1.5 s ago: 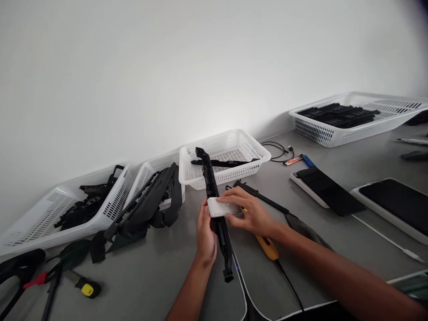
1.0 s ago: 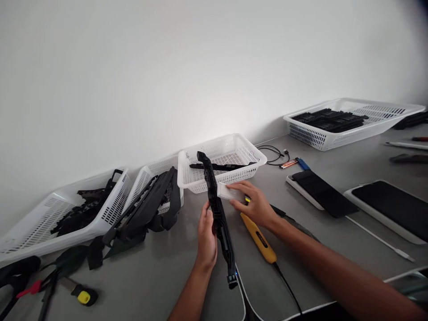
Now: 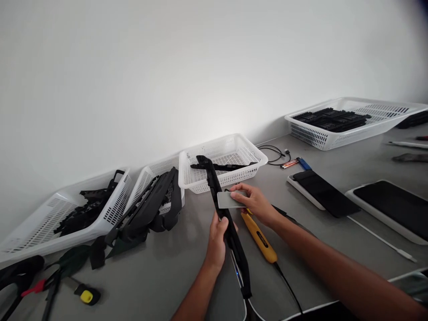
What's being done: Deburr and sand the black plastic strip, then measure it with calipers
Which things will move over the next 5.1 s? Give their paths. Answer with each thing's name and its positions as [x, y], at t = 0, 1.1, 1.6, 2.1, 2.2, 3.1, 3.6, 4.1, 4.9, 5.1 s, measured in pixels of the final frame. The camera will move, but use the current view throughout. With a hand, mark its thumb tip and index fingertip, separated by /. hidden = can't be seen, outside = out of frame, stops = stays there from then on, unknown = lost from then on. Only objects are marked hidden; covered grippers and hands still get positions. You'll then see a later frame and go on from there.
long black plastic strip: [225, 218] [226, 216] [222, 215] [218, 203] [217, 202] [218, 197] [215, 188] [212, 187] stops
white and gray sanding block: [230, 200] [232, 198] [228, 203] [227, 205] [231, 201] [224, 208] [226, 204] [225, 201] [228, 197] [218, 207]
left hand: [224, 215]/[228, 209] [224, 212]/[221, 203] [214, 213]/[213, 199] unknown
right hand: [231, 191]/[231, 191] [234, 190]/[235, 191] [230, 194]/[231, 195] [229, 196]/[232, 198] [231, 193]/[234, 195] [227, 200]/[226, 197] [232, 201]/[229, 198] [237, 208]/[229, 205] [237, 207]/[228, 203] [234, 209]/[224, 208]

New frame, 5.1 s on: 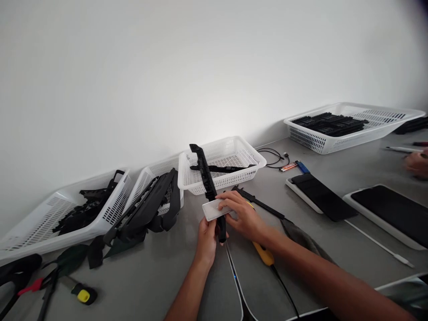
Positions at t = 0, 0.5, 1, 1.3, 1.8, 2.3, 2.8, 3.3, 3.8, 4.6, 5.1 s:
long black plastic strip: [210, 189] [204, 189] [199, 190] [200, 189] [203, 189] [204, 193] stops
white and gray sanding block: [216, 209] [220, 204] [214, 212] [217, 210] [216, 218] [222, 212] [218, 218] [218, 217] [218, 215] [212, 216] [219, 204]
left hand: [217, 212]/[219, 216] [209, 210]/[211, 213] [207, 210]/[207, 212] [207, 211]/[207, 213] [207, 210]/[208, 216] [211, 211]/[213, 218] [208, 212]/[214, 223] [210, 212]/[214, 222] [210, 211]/[215, 222] [214, 218]/[214, 227] [209, 209]/[214, 225]
right hand: [232, 211]/[223, 209] [229, 215]/[219, 211] [223, 223]/[213, 211] [230, 221]/[213, 214] [231, 221]/[214, 218] [234, 219]/[218, 216] [232, 219]/[218, 213] [232, 217]/[220, 215] [233, 216]/[223, 213] [228, 221]/[226, 221] [227, 206]/[224, 204]

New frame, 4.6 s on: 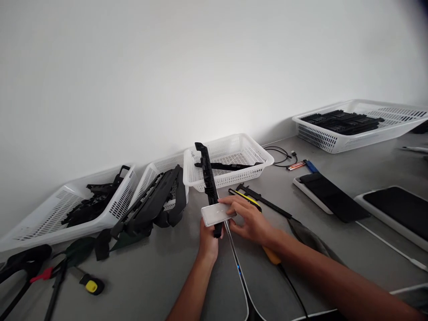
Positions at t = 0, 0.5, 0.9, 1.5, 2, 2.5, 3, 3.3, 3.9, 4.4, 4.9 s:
long black plastic strip: [211, 188] [211, 189] [214, 188] [212, 190] [212, 189] [220, 190] [220, 193] [222, 193] [226, 199] [230, 202] [222, 197]
white and gray sanding block: [217, 213] [225, 201] [229, 203] [227, 210] [229, 204] [237, 197] [231, 198] [230, 199] [239, 189] [232, 194] [240, 187]
left hand: [220, 215]/[218, 224] [214, 206]/[219, 222] [219, 208]/[223, 222] [216, 206]/[222, 222] [216, 206]/[222, 223] [225, 211]/[227, 226] [236, 214]/[234, 215] [237, 215]/[236, 217] [245, 220]/[242, 217] [247, 223]/[244, 221] [231, 213]/[230, 210]
right hand: [234, 219]/[231, 218] [233, 204]/[229, 202] [233, 195]/[232, 198] [232, 199]/[230, 202] [233, 196]/[230, 199] [243, 186]/[240, 187] [239, 188]/[236, 190] [238, 188]/[235, 190] [245, 183]/[242, 183] [242, 184]/[239, 185] [247, 181]/[245, 182]

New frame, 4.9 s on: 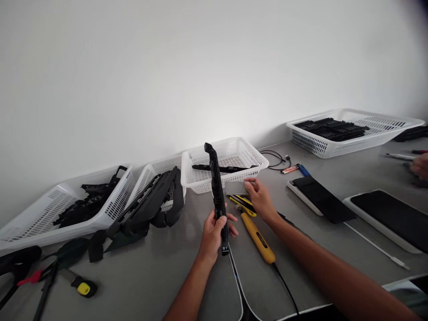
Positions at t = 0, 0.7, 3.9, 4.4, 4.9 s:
long black plastic strip: [219, 198] [210, 194] hidden hidden [250, 269]
white and gray sanding block: [237, 188] [225, 223] [229, 247] stops
yellow rotary tool: [258, 238] [258, 238] [257, 221] [293, 254] [275, 266]
left hand: [228, 214]/[227, 210] [215, 207]/[217, 208] unknown
right hand: [244, 182]/[242, 184] [238, 217]/[239, 213] [253, 230]/[253, 211] [284, 254]/[270, 235] [250, 281]/[250, 258]

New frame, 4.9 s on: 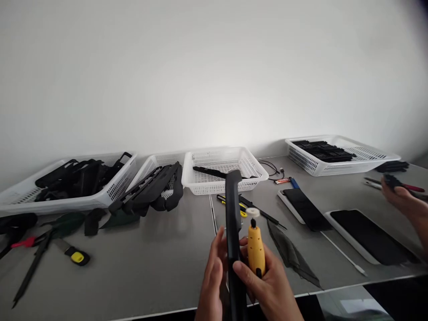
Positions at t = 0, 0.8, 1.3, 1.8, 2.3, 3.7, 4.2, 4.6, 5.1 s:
long black plastic strip: [234, 254] [227, 241] [210, 227] [228, 253] [232, 254] [224, 250] [208, 242] [217, 257] [225, 267]
yellow rotary tool: [256, 251] [252, 281] outside [259, 293] [260, 262] [259, 295] [264, 288] [268, 281] [273, 274]
left hand: [214, 258]/[223, 232] [215, 210]/[230, 207] [196, 193]/[205, 188] [216, 221]/[233, 215] [225, 249]/[232, 226] [211, 225]/[224, 211] [197, 206]/[202, 194] [208, 212]/[216, 204] [223, 231]/[240, 227]
right hand: [233, 262]/[235, 247] [246, 289]/[236, 261] [305, 277]/[285, 258] [250, 305]/[238, 270] [252, 270]/[241, 243] [249, 303]/[235, 273] unknown

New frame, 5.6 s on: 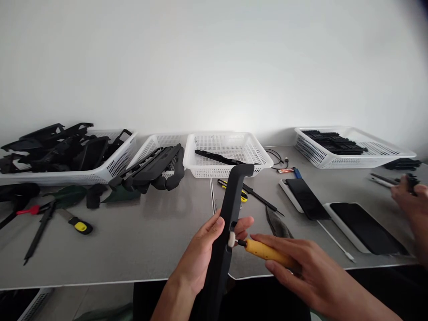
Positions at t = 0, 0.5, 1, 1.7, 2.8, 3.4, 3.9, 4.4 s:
long black plastic strip: [223, 246] [222, 248] [221, 250] [222, 250] [223, 236] [206, 227] [215, 237] [199, 243]
yellow rotary tool: [267, 253] [268, 260] [268, 263] [268, 269] [256, 250] [254, 265] [251, 277] [240, 227]
left hand: [225, 215]/[240, 212] [225, 217]/[240, 214] [224, 217]/[238, 215] [227, 220]/[240, 217] [215, 211]/[229, 200] [194, 185]/[195, 175] [208, 200]/[209, 189] [195, 219]/[195, 208]
right hand: [265, 256]/[249, 237] [266, 261]/[247, 240] [265, 264]/[246, 242] [266, 276]/[246, 251] [249, 255]/[238, 229] unknown

